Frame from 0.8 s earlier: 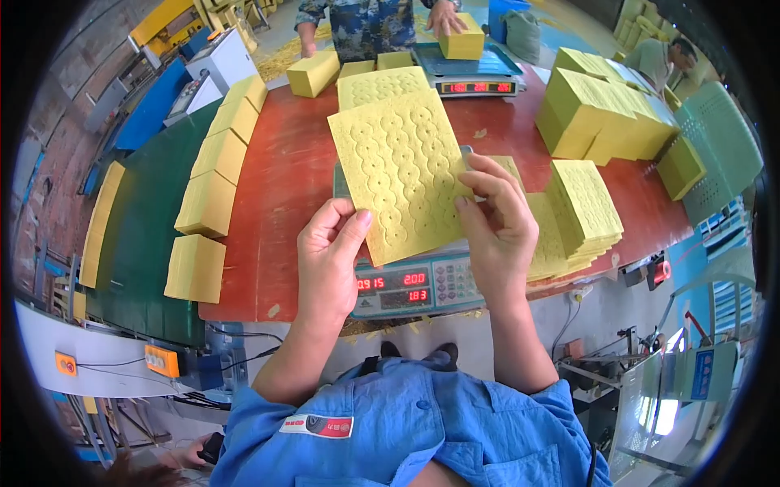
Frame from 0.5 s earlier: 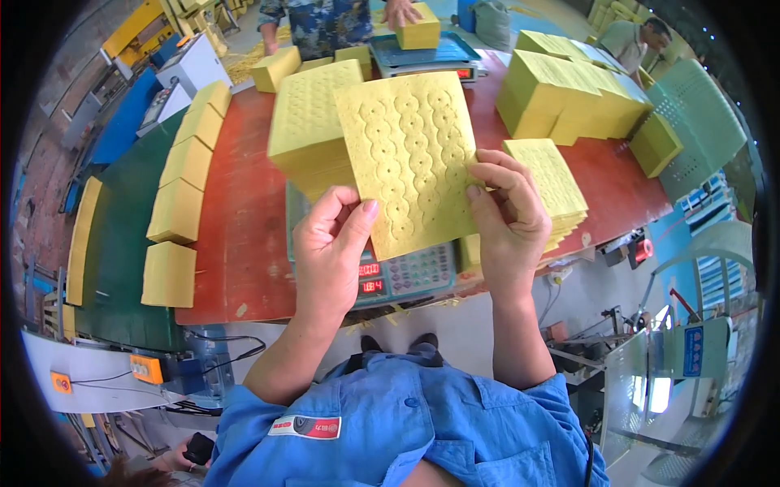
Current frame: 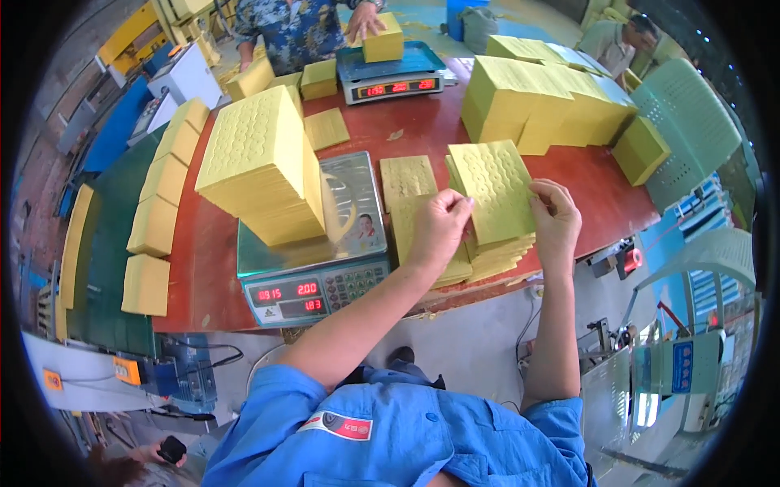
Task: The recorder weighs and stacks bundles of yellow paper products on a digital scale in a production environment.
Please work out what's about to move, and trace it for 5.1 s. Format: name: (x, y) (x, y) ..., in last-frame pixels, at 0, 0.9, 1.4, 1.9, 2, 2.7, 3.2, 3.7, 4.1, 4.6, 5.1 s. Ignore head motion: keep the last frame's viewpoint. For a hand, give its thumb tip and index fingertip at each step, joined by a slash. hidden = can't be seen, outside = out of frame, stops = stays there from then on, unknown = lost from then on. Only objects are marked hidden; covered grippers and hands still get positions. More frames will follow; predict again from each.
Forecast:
tall stack of embossed yellow paper: (262, 164) (262, 164) (262, 164) (290, 157) (288, 158) (279, 192) (291, 203) (400, 219) (616, 192) (607, 188) (635, 172)
left hand: (473, 201)/(473, 213) (360, 308)/(355, 316) (240, 275)/(247, 288) (217, 139)/(258, 140) (223, 139)/(265, 141) (228, 167)/(264, 167) (232, 188)/(270, 185) (279, 184)/(351, 173) (628, 161)/(616, 171) (614, 181)/(602, 183) (629, 180)/(613, 178)
right hand: (538, 200)/(535, 187) (417, 241)/(410, 232) (324, 254)/(312, 246) (344, 152)/(339, 146) (336, 160)/(331, 155) (345, 260)/(353, 245) (356, 266)/(362, 256) (488, 285)/(482, 247) (618, 247)/(605, 232) (610, 226)/(599, 223) (612, 231)/(620, 230)

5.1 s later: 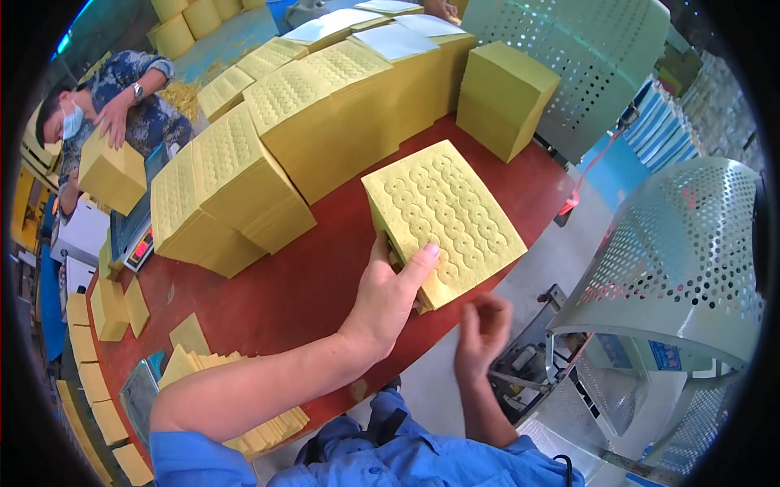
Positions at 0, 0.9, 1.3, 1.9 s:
tall stack of embossed yellow paper: (441, 225) (477, 110) (478, 123) (478, 123)
left hand: (434, 247)/(419, 230) (480, 96)/(454, 116) (547, 256)/(528, 235) outside
right hand: (460, 300)/(475, 291) (476, 180)/(492, 163) (489, 198)/(488, 191) (197, 481)/(194, 478)

